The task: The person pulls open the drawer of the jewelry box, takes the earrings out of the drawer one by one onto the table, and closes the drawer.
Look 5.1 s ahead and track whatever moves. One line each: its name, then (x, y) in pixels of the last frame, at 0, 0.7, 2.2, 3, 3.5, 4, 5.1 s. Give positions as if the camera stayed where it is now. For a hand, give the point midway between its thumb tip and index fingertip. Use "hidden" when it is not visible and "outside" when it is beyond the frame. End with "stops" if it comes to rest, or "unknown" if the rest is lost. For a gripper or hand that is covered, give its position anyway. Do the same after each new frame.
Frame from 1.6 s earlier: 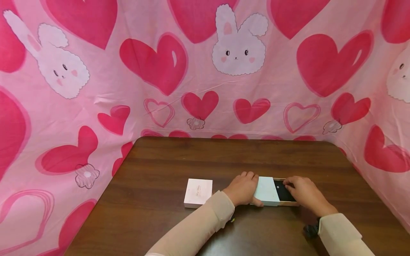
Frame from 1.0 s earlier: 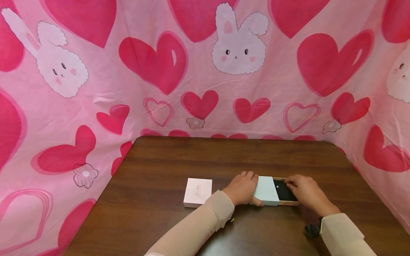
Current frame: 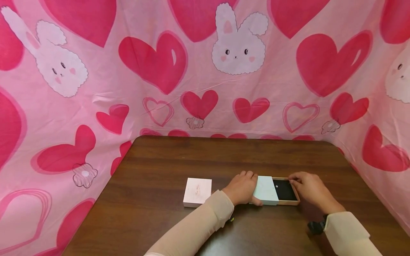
right hand: (292, 182) (299, 182) (305, 185) stops

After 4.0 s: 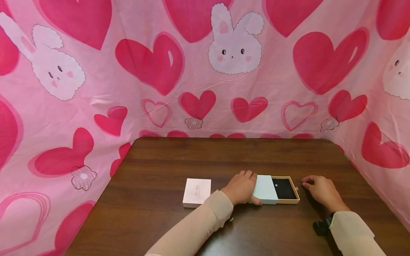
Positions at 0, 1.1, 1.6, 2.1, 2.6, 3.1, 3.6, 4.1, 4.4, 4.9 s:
right hand: (305, 186) (305, 186) (305, 188) (305, 188) (306, 188) (305, 185) (303, 183) (299, 183) (296, 183) (291, 183)

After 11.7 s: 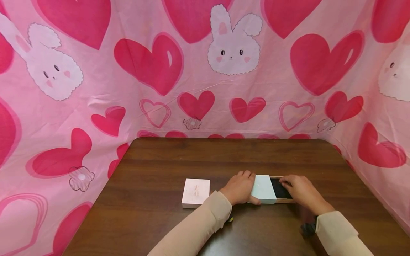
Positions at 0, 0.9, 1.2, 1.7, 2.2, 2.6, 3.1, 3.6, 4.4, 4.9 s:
right hand: (282, 186) (288, 187) (288, 187) (290, 186) (295, 185) (298, 185) (302, 188) (306, 190) (308, 194) (307, 195)

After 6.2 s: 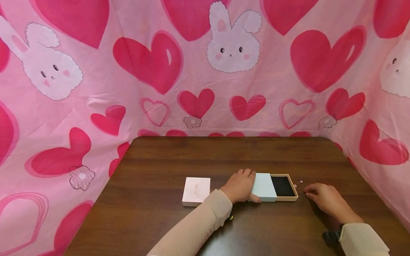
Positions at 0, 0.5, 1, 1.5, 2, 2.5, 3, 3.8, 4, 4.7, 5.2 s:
right hand: (308, 196) (309, 196) (309, 196) (309, 196) (310, 198) (310, 195) (309, 191) (299, 184) (296, 185) (295, 187) (294, 188)

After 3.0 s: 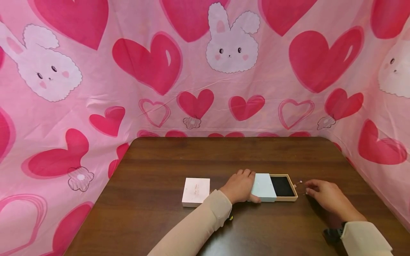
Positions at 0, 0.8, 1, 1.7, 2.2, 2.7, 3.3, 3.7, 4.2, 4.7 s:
right hand: (308, 191) (298, 184) (296, 185) (294, 187) (294, 188) (291, 189) (290, 188) stops

